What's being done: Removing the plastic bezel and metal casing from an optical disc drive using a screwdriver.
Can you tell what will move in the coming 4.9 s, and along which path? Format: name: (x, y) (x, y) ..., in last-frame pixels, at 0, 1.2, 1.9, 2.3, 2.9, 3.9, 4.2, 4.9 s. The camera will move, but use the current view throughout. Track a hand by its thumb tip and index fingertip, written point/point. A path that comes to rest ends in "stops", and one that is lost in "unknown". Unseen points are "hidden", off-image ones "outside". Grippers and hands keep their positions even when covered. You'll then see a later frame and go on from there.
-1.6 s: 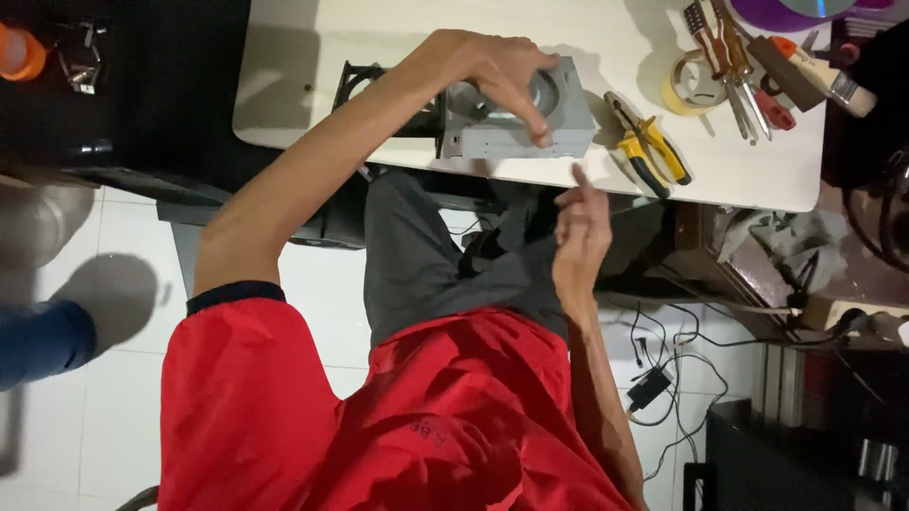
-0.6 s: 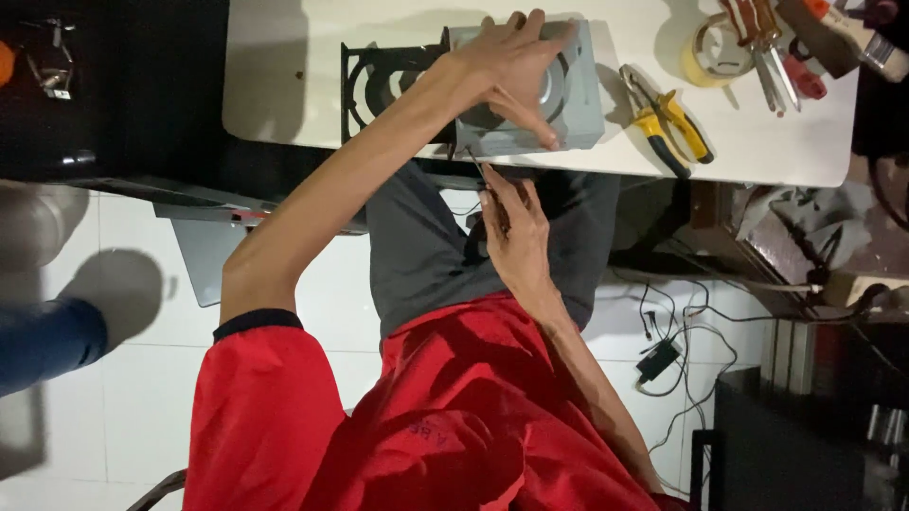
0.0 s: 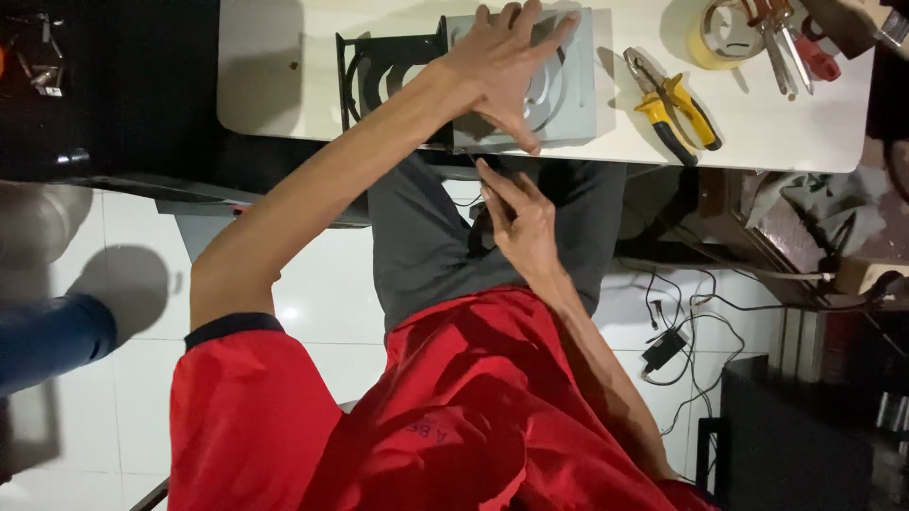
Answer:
left hand: (529, 155)/(574, 18) (547, 148)/(582, 17) (547, 147)/(581, 14) (552, 143)/(581, 14) (544, 150)/(576, 20) (464, 158)/(486, 20) (446, 168)/(472, 27) (447, 163)/(481, 33)
right hand: (485, 191)/(481, 163) (484, 195)/(476, 167) (469, 200)/(472, 166) (488, 182)/(477, 165) (479, 190)/(474, 170) (479, 185)/(469, 154) stops

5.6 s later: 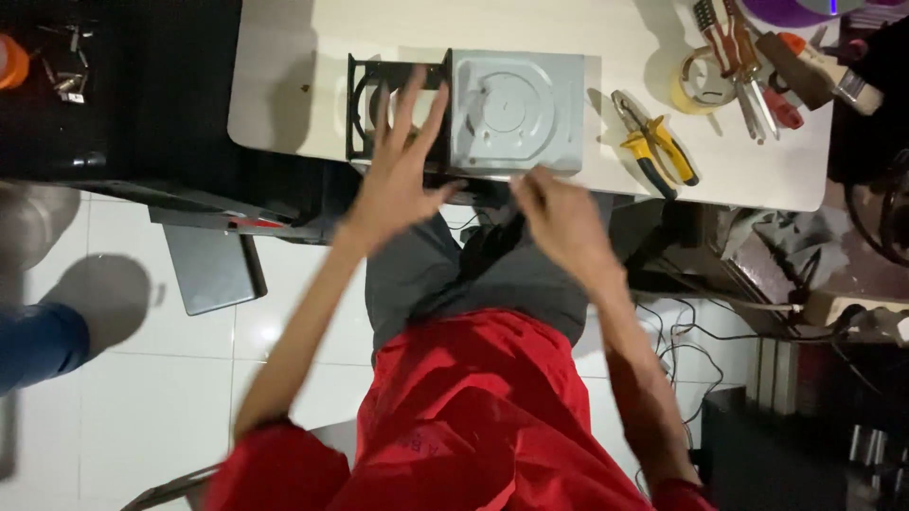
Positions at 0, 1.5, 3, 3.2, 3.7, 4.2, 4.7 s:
grey optical disc drive with open black tray: (494, 112) (475, 154) (459, 102) stops
small red-handled screwdriver: hidden (558, 194) (532, 163) (544, 150) (520, 156) (541, 155) (539, 160)
left hand: (466, 187)/(447, 99) (419, 153)/(416, 182) (504, 140)/(482, 29) (499, 140)/(483, 30) (501, 143)/(486, 32) (497, 142)/(483, 29) (497, 151)/(484, 32)
right hand: (513, 184)/(527, 198) (526, 186)/(547, 205) (526, 161)/(522, 132) (533, 154)/(522, 133) (520, 165)/(518, 134) (528, 156)/(518, 131) (531, 158)/(513, 140)

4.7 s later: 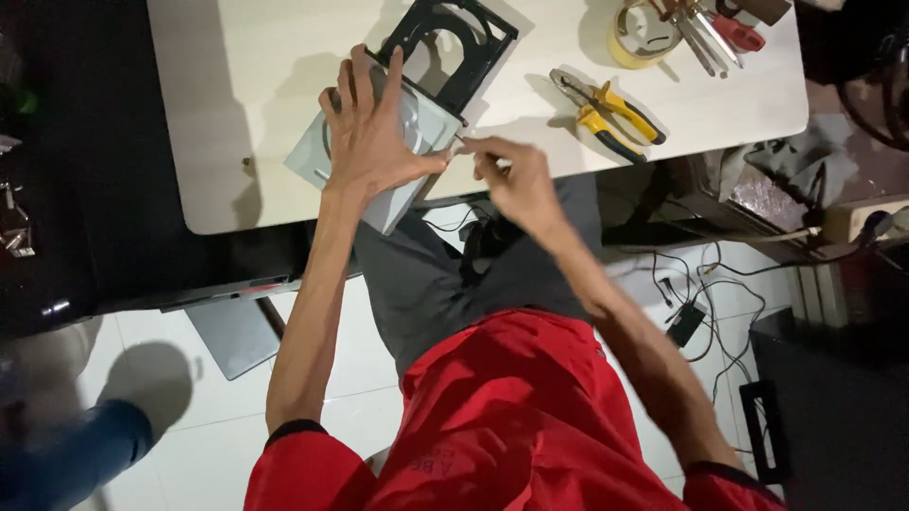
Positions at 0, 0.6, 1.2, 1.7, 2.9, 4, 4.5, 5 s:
grey optical disc drive with open black tray: (393, 128) (390, 130) (392, 130) (391, 132) (390, 142) (406, 137) (385, 144) (402, 139)
small red-handled screwdriver: (491, 159) (473, 164) (486, 151) (464, 165) (469, 136) (493, 113) (504, 126) (490, 162)
left hand: (449, 161)/(396, 48) (450, 152)/(383, 62) (450, 161)/(384, 65) (451, 160)/(390, 69) (408, 89)/(377, 89) (399, 88)/(385, 87) (405, 117)/(394, 107) (235, 495)/(255, 485)
right hand: (483, 159)/(459, 148) (466, 166)/(458, 137) (473, 151)/(458, 145) (463, 163)/(458, 134) (468, 143)/(450, 118) (483, 115)/(459, 103) (489, 126)/(480, 114) (451, 169)/(469, 147)

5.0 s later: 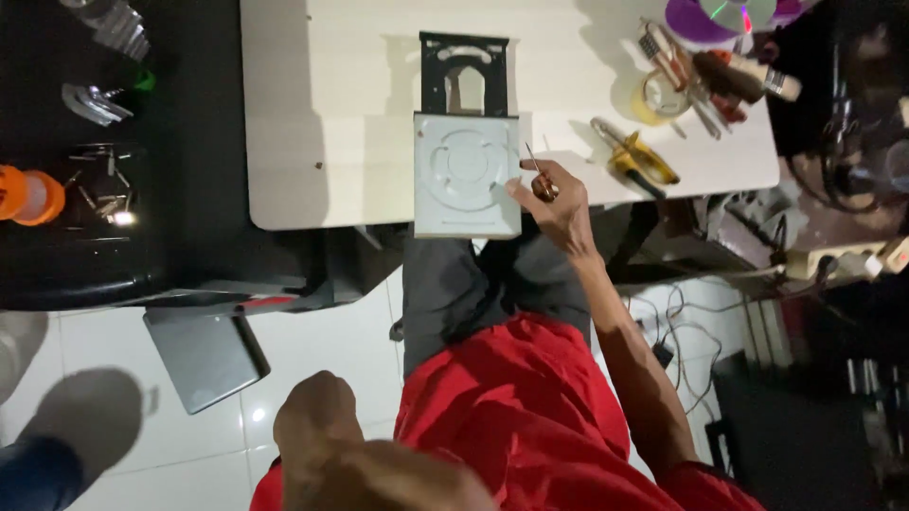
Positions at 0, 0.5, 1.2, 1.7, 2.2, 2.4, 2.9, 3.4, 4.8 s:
small red-handled screwdriver: (543, 182) (533, 176) (538, 110) (525, 111) (512, 110) (514, 105) (518, 79) (511, 102) (524, 104)
left hand: (374, 446)/(397, 433) (460, 194)/(463, 189) (490, 98)/(491, 96) (481, 100)/(495, 97) (485, 100)/(490, 99) (488, 96)/(494, 100) (485, 97)/(490, 96) (492, 94)/(495, 91) (469, 101)/(475, 105)
right hand: (509, 184)/(523, 169) (518, 179)/(518, 170) (548, 124)/(532, 104) (538, 114)/(519, 103) (530, 140)/(512, 107) (531, 125)/(515, 114) (528, 72)/(518, 88) (526, 121)/(521, 122) (534, 107)/(511, 97)

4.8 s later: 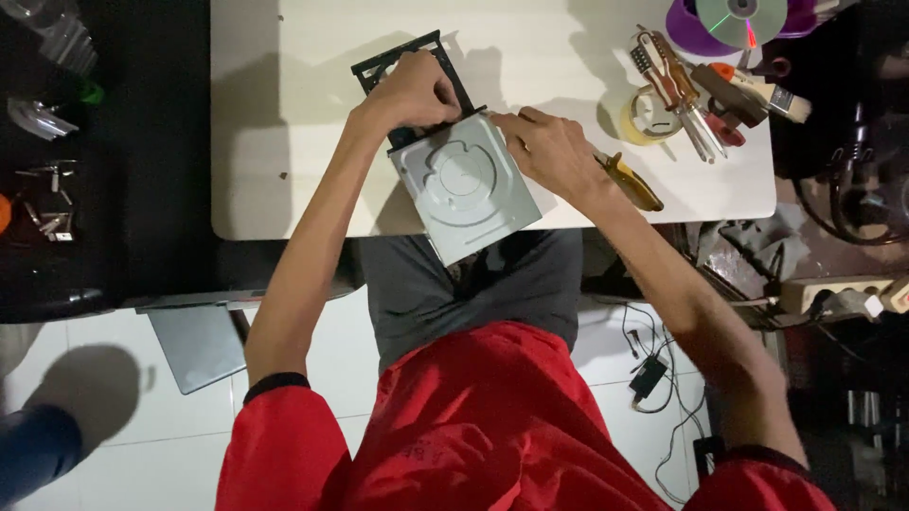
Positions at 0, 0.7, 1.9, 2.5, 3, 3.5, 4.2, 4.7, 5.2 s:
small red-handled screwdriver: (503, 124) (506, 102) (489, 133) (488, 132) (482, 96) (485, 113) (481, 112) hidden hidden
left hand: (448, 115)/(455, 120) (458, 124)/(465, 123) (460, 134)/(464, 118) (450, 135)/(464, 122) (450, 121)/(464, 120) (451, 120)/(462, 117) (448, 112)/(455, 113) (381, 169)/(390, 147) (382, 175)/(390, 146)
right hand: (513, 127)/(490, 115) (526, 102)/(493, 112) (508, 154)/(490, 140) (513, 151)/(482, 116) (505, 99)/(475, 112) (514, 124)/(480, 115) (499, 118)/(475, 116) (516, 118)/(485, 112) (531, 108)/(490, 106)

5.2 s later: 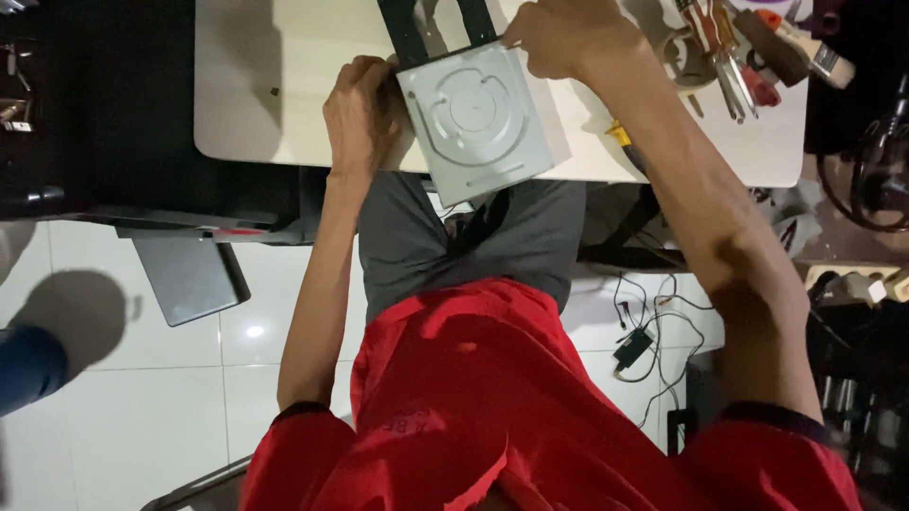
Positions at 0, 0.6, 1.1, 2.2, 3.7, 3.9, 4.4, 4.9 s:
grey optical disc drive with open black tray: (464, 105) (465, 100) (466, 95) (480, 63) (485, 87) (480, 86) (483, 97) (481, 98)
small red-handled screwdriver: hidden (593, 147) (569, 196) (602, 130) (616, 155) (610, 156) (598, 169) (553, 203)
left hand: (381, 105)/(392, 71) (381, 108)/(387, 79) (449, 179)/(459, 205) (437, 114)/(448, 152) (491, 157)/(476, 200) (487, 156)/(471, 199) (514, 179)/(492, 213) (532, 181)/(505, 221)
right hand: (551, 41)/(506, 36) (572, 143)/(561, 139) (553, 185)/(555, 165) (553, 120)/(585, 106) (577, 141)/(597, 132) (578, 140)/(592, 130) (539, 168)/(584, 120) (525, 184)/(540, 150)

